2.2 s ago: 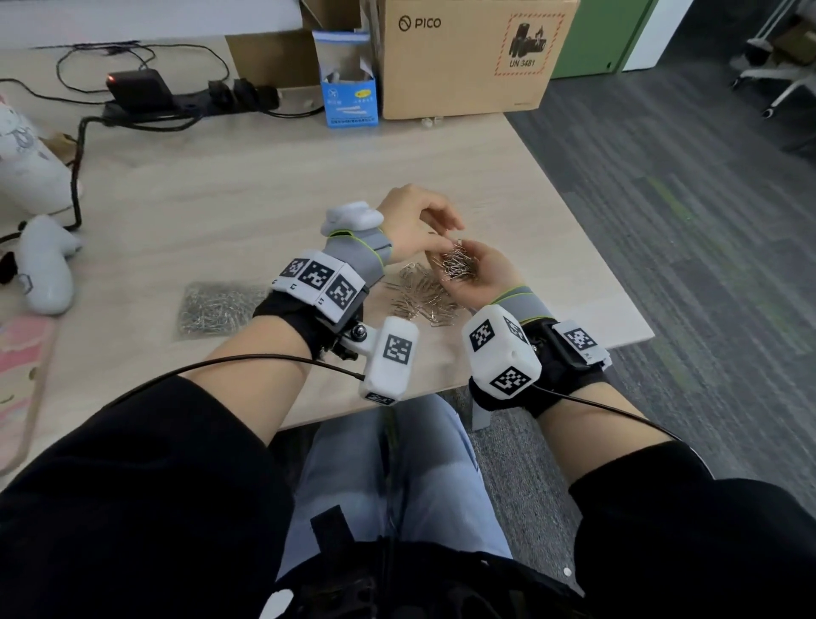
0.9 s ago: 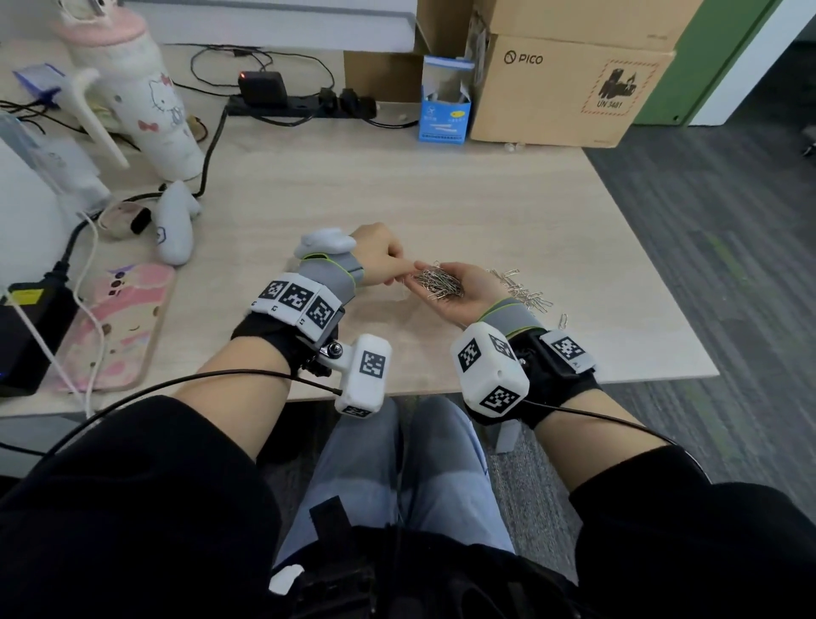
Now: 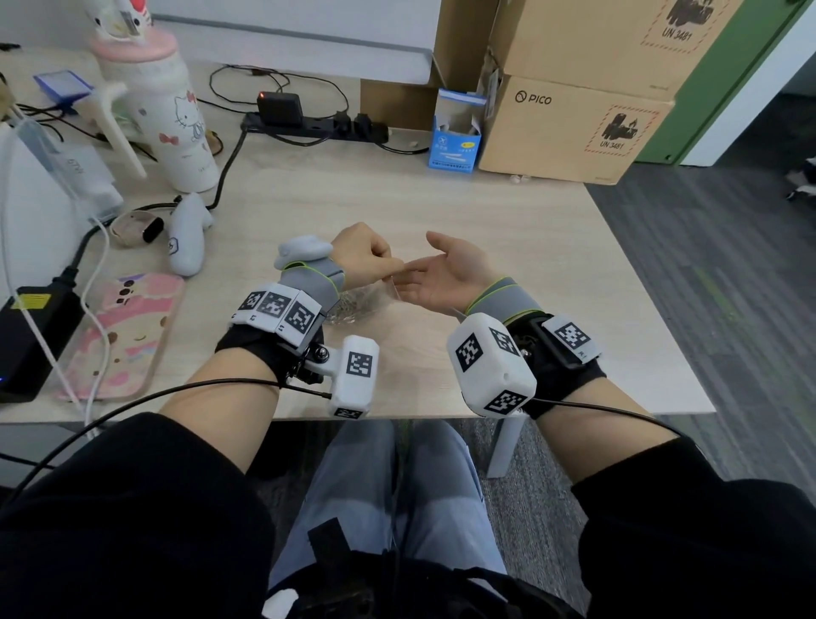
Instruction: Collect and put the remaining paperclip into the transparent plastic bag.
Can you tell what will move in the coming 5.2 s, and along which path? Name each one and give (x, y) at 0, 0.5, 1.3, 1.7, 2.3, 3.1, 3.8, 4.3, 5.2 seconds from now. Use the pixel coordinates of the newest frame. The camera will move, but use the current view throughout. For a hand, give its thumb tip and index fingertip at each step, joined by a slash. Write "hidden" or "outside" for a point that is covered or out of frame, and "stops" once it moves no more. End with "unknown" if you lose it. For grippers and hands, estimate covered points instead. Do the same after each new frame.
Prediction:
transparent plastic bag of paperclips: (361, 301) (361, 305) (333, 303) stops
pile of silver paperclips: (544, 328) (544, 328) (544, 328) (554, 334) (550, 325) (532, 328) (602, 339) (575, 331) (570, 323)
left hand: (394, 265)/(388, 280) (400, 272)/(394, 284) (485, 352)/(489, 301) (517, 343)/(516, 317) (536, 336)/(532, 316) (582, 308)/(584, 300) (560, 360)/(556, 333) (514, 356)/(524, 317) (541, 305)/(539, 295)
right hand: (423, 238)/(395, 278) (443, 266)/(418, 273) (556, 335)/(561, 318) (541, 344)/(534, 323) (564, 319)/(549, 306) (578, 297)/(559, 291) (600, 321)/(587, 315) (573, 316)/(560, 309) (570, 310)/(555, 306)

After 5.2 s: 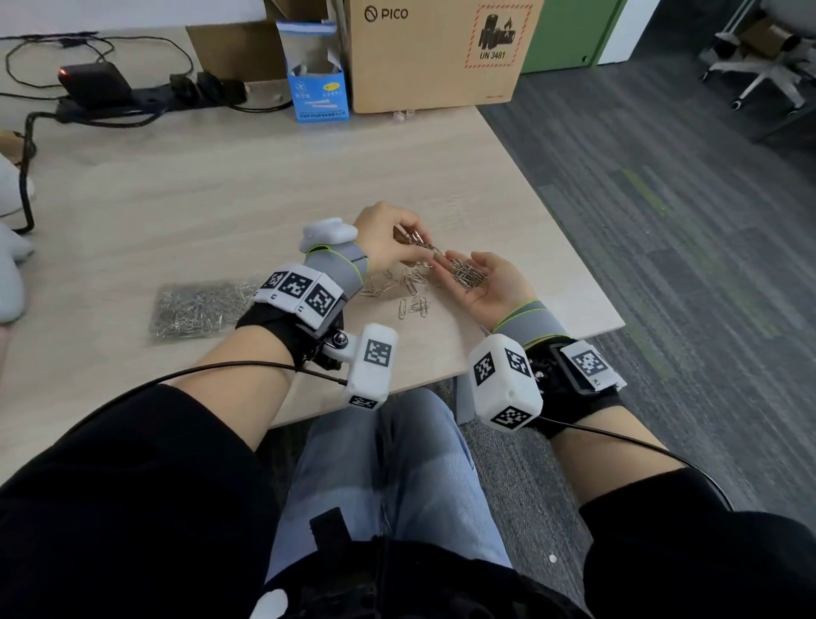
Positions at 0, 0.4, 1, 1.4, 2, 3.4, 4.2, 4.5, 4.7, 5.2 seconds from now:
transparent plastic bag of paperclips: (207, 309) (207, 309) (207, 309) (207, 309) (207, 309) (204, 316) (167, 322) (179, 322) (197, 321) (197, 321)
pile of silver paperclips: (464, 271) (458, 273) (482, 288) (475, 287) (421, 277) (284, 272) hidden hidden hidden hidden
left hand: (432, 258)/(428, 247) (462, 265)/(471, 251) (430, 310)/(429, 289) (416, 288)/(413, 284) (434, 265)/(430, 256) (268, 262)/(253, 281) (252, 265)/(238, 286) (267, 265)/(250, 286) (306, 254)/(293, 267) (376, 304)/(381, 283)
right hand: (466, 256)/(447, 255) (455, 247)/(439, 234) (478, 266)/(463, 261) (470, 266)/(453, 261) (416, 251)/(400, 238) (286, 257)/(259, 267) (291, 244)/(274, 258) (338, 253)/(326, 265) (366, 264)/(365, 258) (397, 311)/(407, 278)

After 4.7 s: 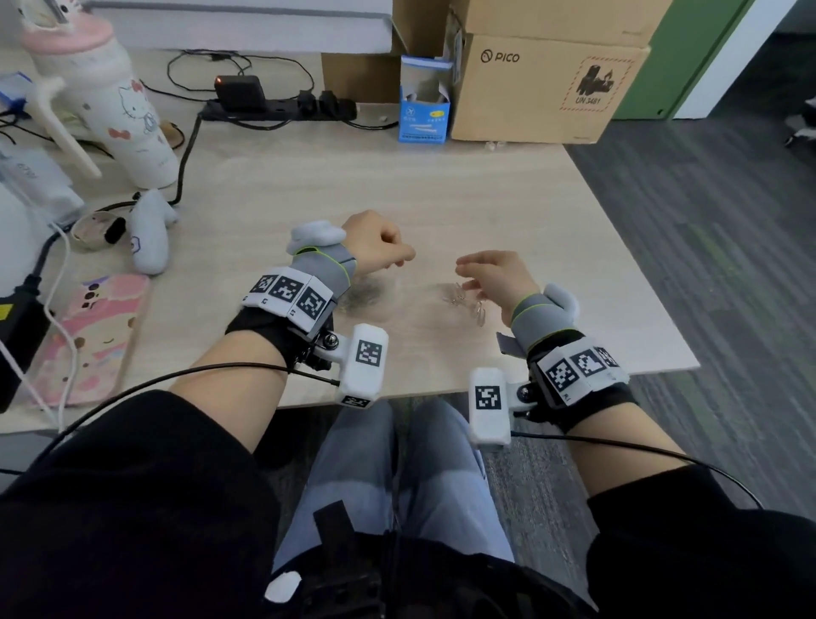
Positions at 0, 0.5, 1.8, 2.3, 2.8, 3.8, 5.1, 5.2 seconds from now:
small bunch of silver paperclips: (467, 300) (470, 301) (477, 303) (508, 291) (529, 306) (533, 304) (494, 301) (483, 294)
left hand: (411, 253)/(400, 263) (460, 309)/(466, 290) (482, 298)/(473, 290) (524, 278)/(520, 271) (474, 300)/(466, 296) (472, 305)/(464, 300) (506, 291)/(501, 279) (492, 273)/(482, 257)
right hand: (459, 271)/(456, 266) (479, 318)/(490, 290) (523, 288)/(505, 285) (525, 275)/(508, 270) (536, 286)/(517, 280) (541, 285)/(523, 278) (495, 280)/(481, 274) (490, 277)/(473, 272)

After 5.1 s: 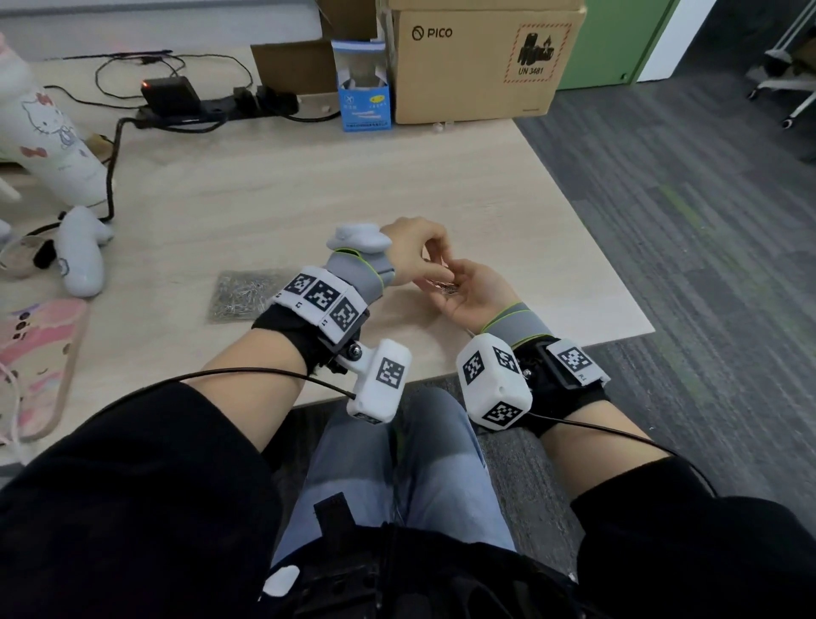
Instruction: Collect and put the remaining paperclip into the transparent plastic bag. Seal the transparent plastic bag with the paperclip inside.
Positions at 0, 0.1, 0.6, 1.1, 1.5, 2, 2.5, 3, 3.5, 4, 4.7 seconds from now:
transparent plastic bag of paperclips: (249, 295) (249, 295) (272, 294) (295, 293) (282, 281) (273, 256) (313, 254) (313, 264) (320, 259) stops
small bunch of silver paperclips: (446, 286) (434, 280) (386, 285) hidden hidden hidden hidden hidden hidden hidden hidden
left hand: (451, 275)/(445, 263) (434, 259)/(423, 243) (338, 279)/(320, 288) (312, 253)/(299, 277) (294, 232)/(290, 258) (251, 185)/(263, 212) (273, 177)/(263, 201) (291, 208)/(285, 208) (264, 213)/(254, 194) (260, 216)/(249, 219) (282, 221)/(276, 218)
right hand: (441, 265)/(423, 260) (435, 262)/(416, 259) (384, 260)/(353, 267) (331, 207)/(293, 257) (316, 212)/(295, 234) (266, 220)/(284, 226) (315, 209)/(308, 210) (330, 205)/(322, 179) (323, 211)/(325, 210) (328, 215)/(333, 214) (311, 217)/(317, 217)

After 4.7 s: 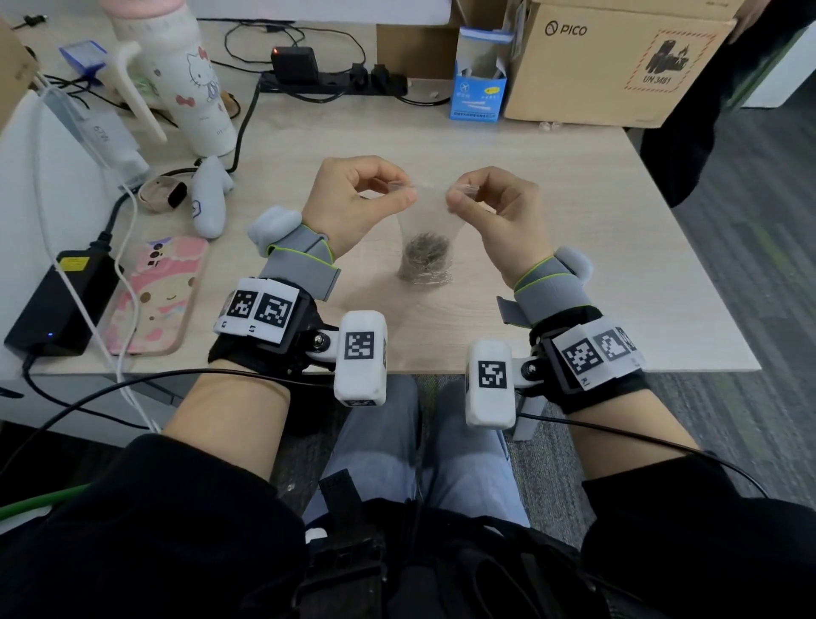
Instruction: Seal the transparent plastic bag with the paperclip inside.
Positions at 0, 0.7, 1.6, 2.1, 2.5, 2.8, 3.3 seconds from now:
transparent plastic bag of paperclips: (427, 243) (427, 244) (432, 272) (429, 278) (433, 263) (427, 256) (417, 271)
left hand: (415, 194)/(412, 190) (431, 194)/(424, 188) (423, 229)/(407, 238) (405, 250)/(423, 240) (432, 288)/(429, 259) (437, 250)/(407, 269) (410, 251)/(390, 259)
right hand: (446, 194)/(454, 195) (444, 196)/(459, 197) (443, 228)/(457, 237) (438, 261)/(453, 261) (467, 266)/(450, 260) (439, 272)/(442, 267) (425, 268)/(447, 283)

